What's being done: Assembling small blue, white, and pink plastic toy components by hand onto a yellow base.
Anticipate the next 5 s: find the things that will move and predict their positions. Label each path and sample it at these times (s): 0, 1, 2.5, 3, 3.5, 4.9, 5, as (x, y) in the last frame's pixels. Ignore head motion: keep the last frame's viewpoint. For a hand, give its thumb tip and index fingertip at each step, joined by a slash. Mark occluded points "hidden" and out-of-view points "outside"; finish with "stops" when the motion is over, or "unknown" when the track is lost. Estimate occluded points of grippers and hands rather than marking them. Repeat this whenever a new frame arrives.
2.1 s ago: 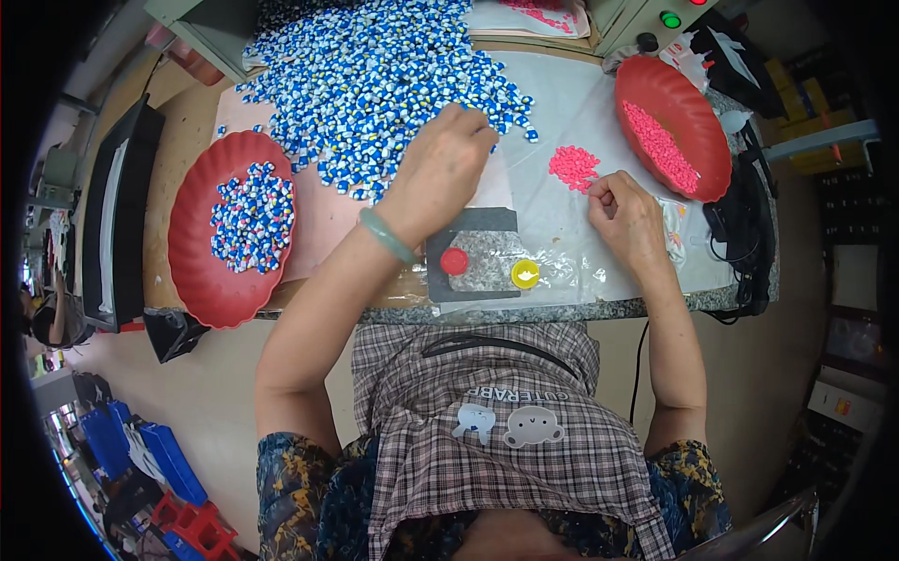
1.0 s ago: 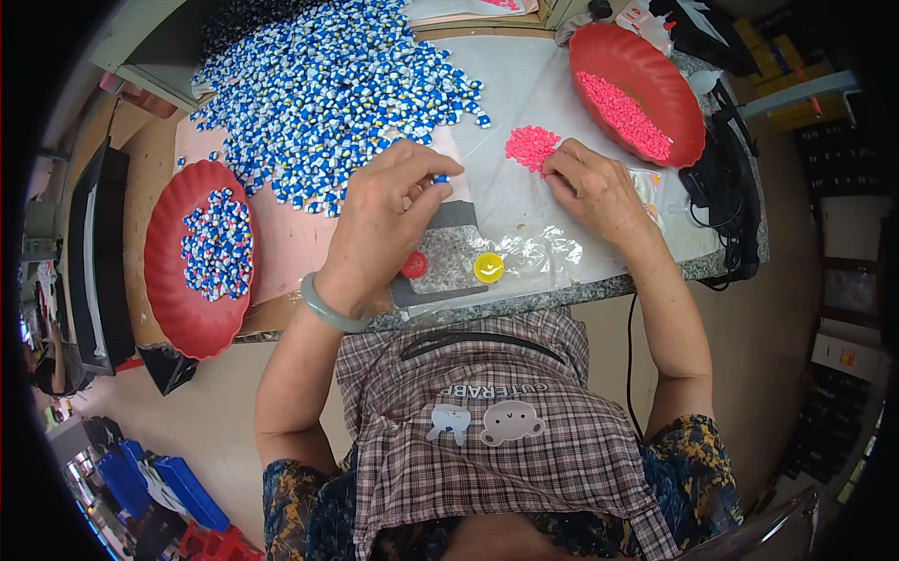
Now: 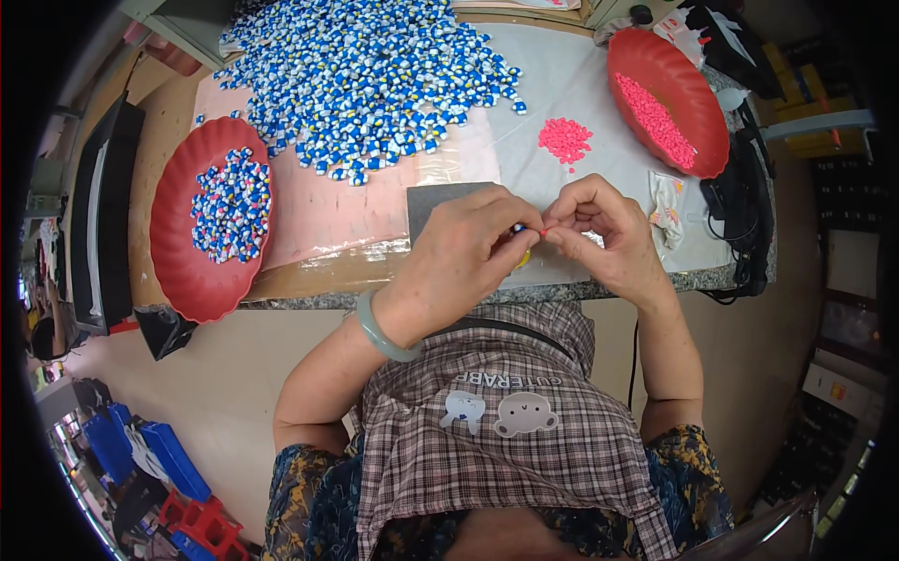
small blue and white toy body: (517, 227) (522, 267) (514, 246) (515, 249) (510, 262) hidden hidden
tiny pink plastic part: (544, 231) (542, 246) (543, 243) (525, 246) hidden hidden hidden
small blue and white toy body: hidden hidden hidden hidden hidden (441, 136) (462, 150)
left hand: (530, 235)/(532, 226) (531, 252)/(533, 245) (503, 256)/(510, 233) (502, 259)/(511, 242) (495, 260)/(504, 245) (441, 148)/(444, 134) (453, 154)/(462, 141)
right hand: (549, 236)/(556, 213) (548, 248)/(552, 235) (545, 246)/(546, 236) (530, 248)/(532, 238) (526, 254)/(534, 237) (566, 194)/(563, 189) (559, 205)/(552, 197)

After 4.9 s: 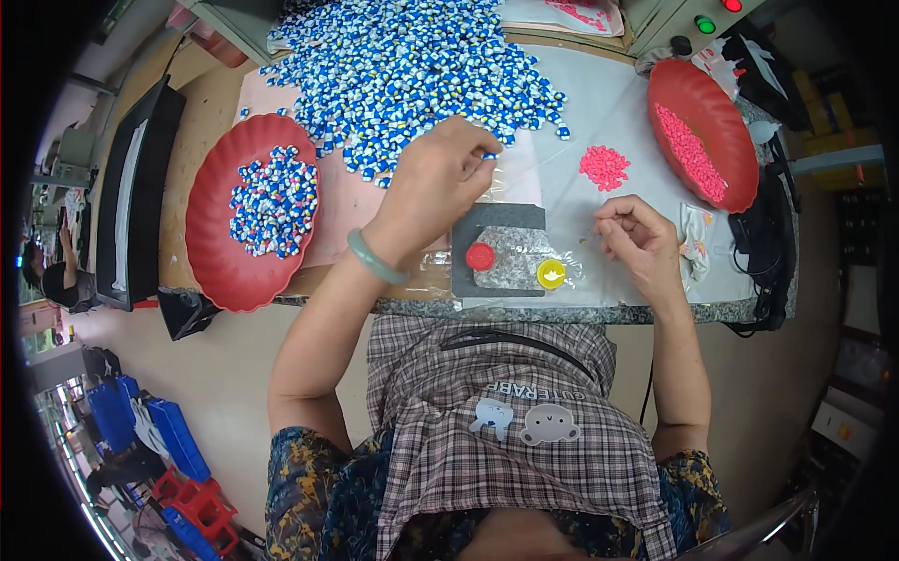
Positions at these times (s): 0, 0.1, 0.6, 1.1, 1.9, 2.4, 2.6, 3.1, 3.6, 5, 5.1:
small blue and white toy body: (489, 156) (509, 172) (543, 247) (547, 257) (555, 273) (525, 258) (527, 263) (546, 265) (546, 269) hidden hidden
tiny pink plastic part: hidden hidden (575, 256) (563, 264) (576, 268) (574, 270) (574, 270) (572, 271) (555, 266) hidden hidden
left hand: (489, 167)/(492, 154) (501, 175)/(510, 163) (550, 255)/(556, 244) (553, 268)/(553, 261) (548, 271)/(556, 256) (516, 265)/(526, 242) (517, 267)/(525, 244) (531, 274)/(538, 253) (533, 274)/(540, 260) (412, 168)/(425, 150) (481, 148)/(493, 137)
right hand: (603, 221)/(600, 217) (596, 232)/(590, 224) (579, 256)/(583, 242) (569, 267)/(574, 256) (582, 267)/(586, 259) (580, 277)/(580, 270) (580, 276)/(579, 270) (575, 272)/(579, 265) (561, 268)/(566, 261) (606, 202)/(607, 194) (599, 209)/(598, 203)

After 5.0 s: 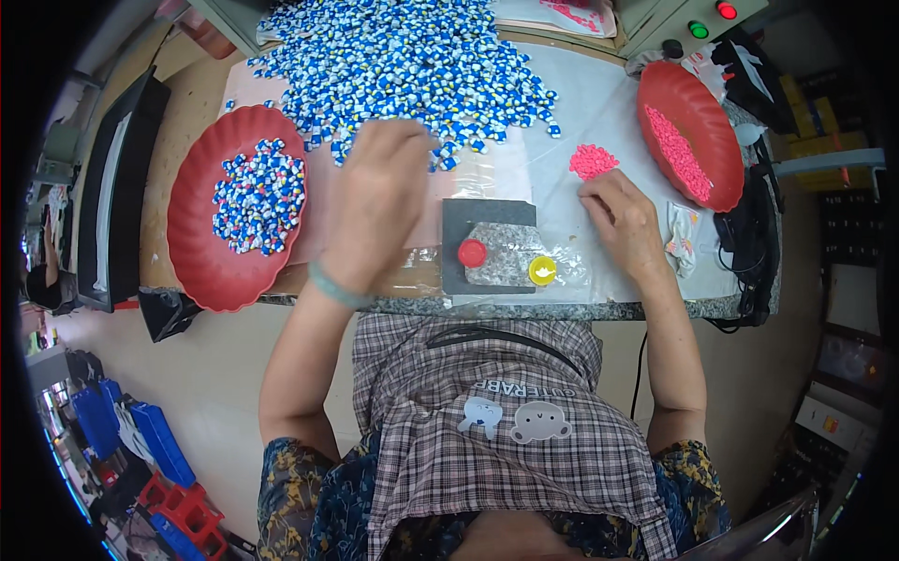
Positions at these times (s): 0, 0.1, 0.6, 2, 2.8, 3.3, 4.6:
small blue and white toy body: hidden hidden hidden hidden (536, 260) (527, 257) (545, 282)
tiny pink plastic part: hidden hidden hidden (559, 253) (563, 260) hidden (552, 282)
left hand: (401, 161)/(415, 144) (470, 143)/(482, 131) (505, 141)/(507, 139) (549, 258)/(542, 255) (531, 248)/(539, 243) (515, 262)/(525, 239) (530, 284)/(541, 273)
right hand: (593, 198)/(594, 189) (587, 205)/(586, 198) (583, 206)/(584, 196) (560, 258)/(565, 240) (574, 261)/(578, 252) (570, 271)/(568, 264) (553, 276)/(567, 265)

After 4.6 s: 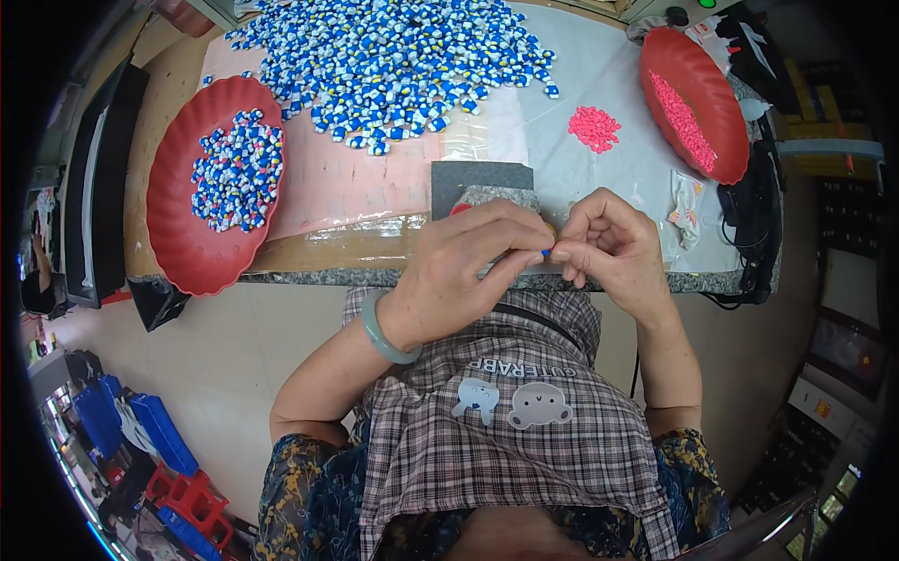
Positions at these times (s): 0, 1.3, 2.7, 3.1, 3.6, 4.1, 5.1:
small blue and white toy body: hidden hidden (541, 176) (532, 197) hidden hidden (519, 221)
left hand: (529, 254)/(541, 243) (224, 171)/(221, 153) (534, 181)/(545, 166) (554, 201)/(555, 194) (557, 219)/(550, 213) (558, 225)/(555, 223) (508, 229)/(517, 203)
right hand: (554, 246)/(568, 234) (607, 159)/(611, 150) (587, 193)/(591, 188) (572, 206)/(580, 191) (566, 215)/(571, 204) (573, 220)/(580, 214) (572, 242)/(571, 235)

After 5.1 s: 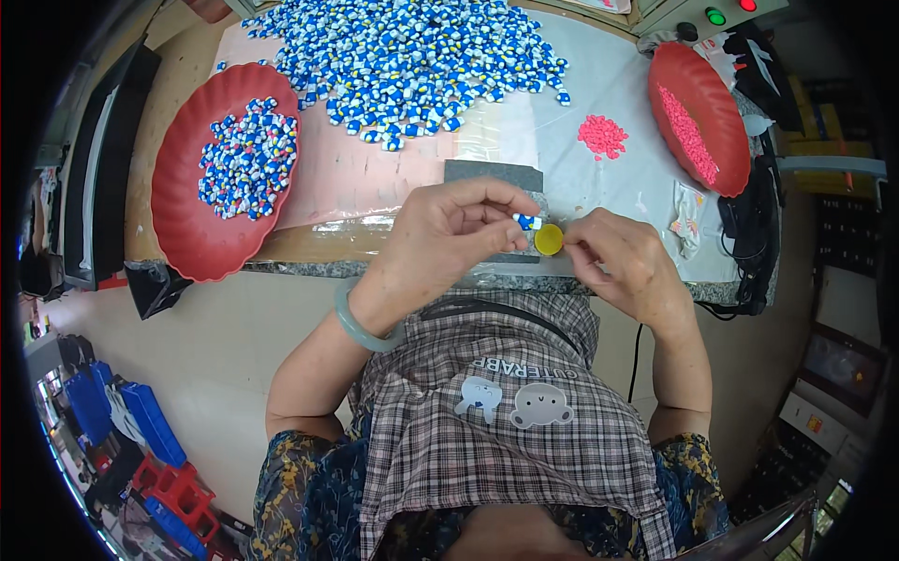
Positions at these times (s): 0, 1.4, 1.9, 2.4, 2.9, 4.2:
left hand: (518, 229)/(527, 204) (514, 231)/(525, 218) (268, 148)/(267, 126) (446, 134)/(460, 124) (456, 133)/(472, 119) (554, 167)/(559, 158)
right hand: (578, 245)/(578, 238) (563, 234)/(569, 221) (600, 162)/(605, 155) (604, 161)/(607, 162) (595, 170)/(586, 164) (568, 171)/(567, 156)

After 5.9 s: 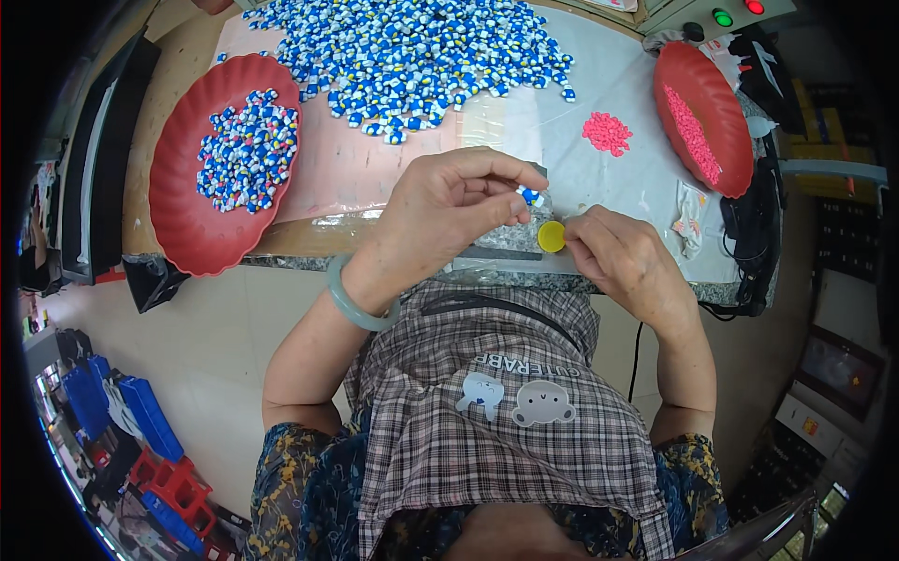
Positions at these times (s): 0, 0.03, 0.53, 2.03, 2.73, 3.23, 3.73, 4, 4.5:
small blue and white toy body: (531, 196) (532, 197) (551, 214) hidden hidden hidden hidden hidden hidden
small blue and white toy body: hidden hidden hidden hidden hidden (515, 168) (532, 196) (528, 204) hidden
tiny pink plastic part: hidden hidden hidden hidden hidden (590, 193) (561, 200) (556, 207) (557, 233)
left hand: (524, 204)/(537, 180) (525, 205)/(537, 179) (542, 226)/(545, 200) (316, 138)/(324, 109) (435, 128)/(451, 114) (526, 176)/(535, 162) (552, 208)/(550, 199) (550, 214)/(548, 209) (556, 239)/(555, 234)
right hand: (579, 244)/(579, 234) (579, 243)/(580, 234) (575, 230)/(577, 219) (620, 157)/(627, 155) (604, 169)/(605, 177) (598, 186)/(588, 197) (569, 198)/(566, 201) (564, 206)/(563, 205) (567, 233)/(568, 220)

